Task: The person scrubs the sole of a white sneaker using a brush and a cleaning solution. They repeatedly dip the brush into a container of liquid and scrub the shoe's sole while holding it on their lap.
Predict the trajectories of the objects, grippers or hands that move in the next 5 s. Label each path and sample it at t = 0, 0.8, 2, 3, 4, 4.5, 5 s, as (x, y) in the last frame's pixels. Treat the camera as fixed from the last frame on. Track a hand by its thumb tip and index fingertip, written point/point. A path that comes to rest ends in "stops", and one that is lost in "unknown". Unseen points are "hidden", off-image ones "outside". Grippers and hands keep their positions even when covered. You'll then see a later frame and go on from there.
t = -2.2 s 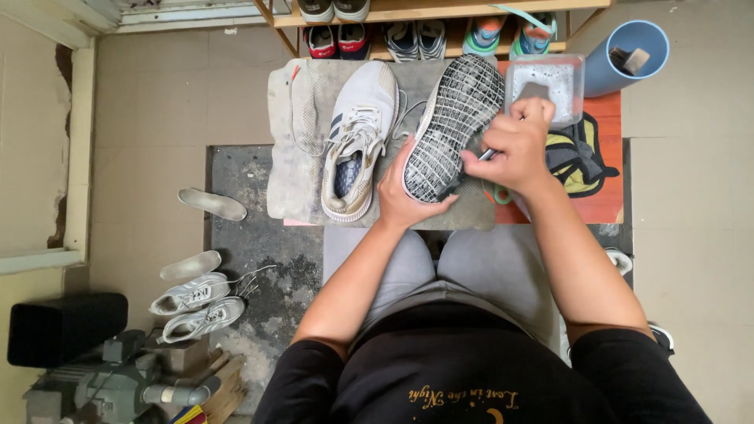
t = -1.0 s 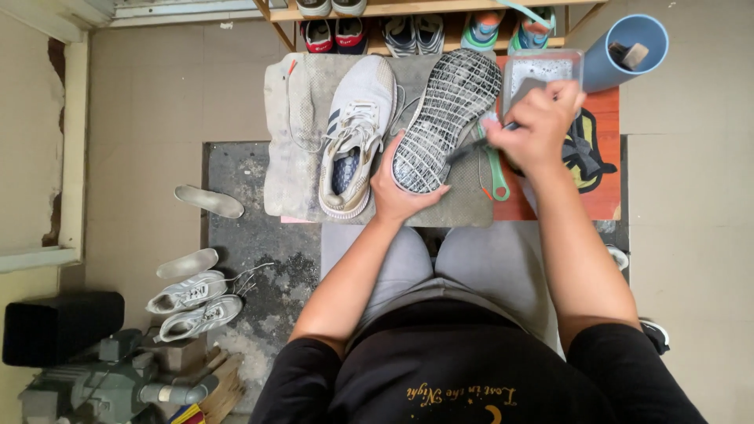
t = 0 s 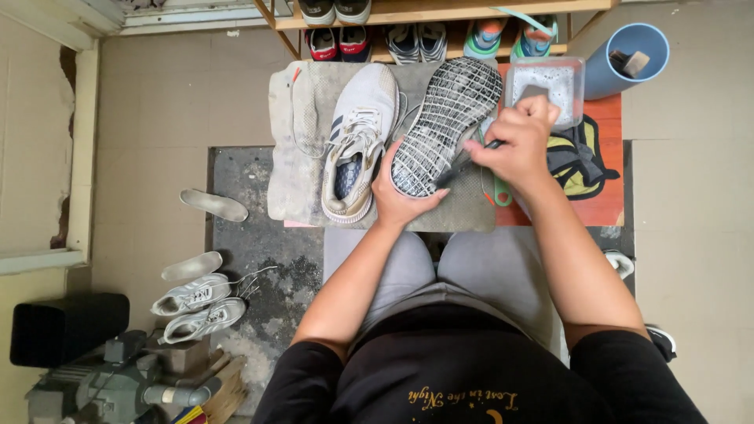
black scrubbing brush: (481, 153) (498, 116) (465, 129) (462, 131) (465, 122) (490, 86) (459, 122)
right hand: (461, 141)/(492, 145) (499, 93)/(521, 109) (446, 121)/(473, 120) (437, 128)/(466, 126) (440, 121)/(470, 120) (476, 69)/(498, 81) (432, 120)/(460, 118)

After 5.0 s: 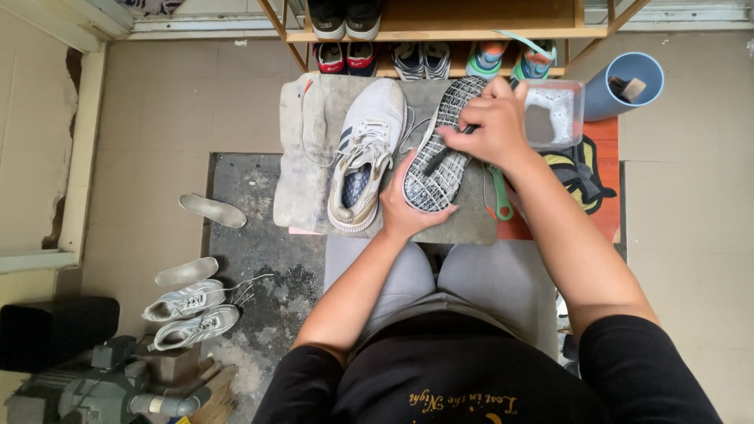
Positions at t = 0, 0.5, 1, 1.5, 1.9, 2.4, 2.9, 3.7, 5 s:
black scrubbing brush: (464, 135) (492, 97) (466, 132) (525, 122) (516, 165) (513, 169) (512, 169) (504, 157) hidden
right hand: (438, 133)/(465, 132) (476, 81)/(499, 89) (444, 127)/(470, 133) (530, 123)/(544, 135) (518, 180)/(521, 172) (514, 186)/(516, 177) (513, 187)/(515, 179) (511, 170)/(512, 165) (584, 153)/(584, 156)

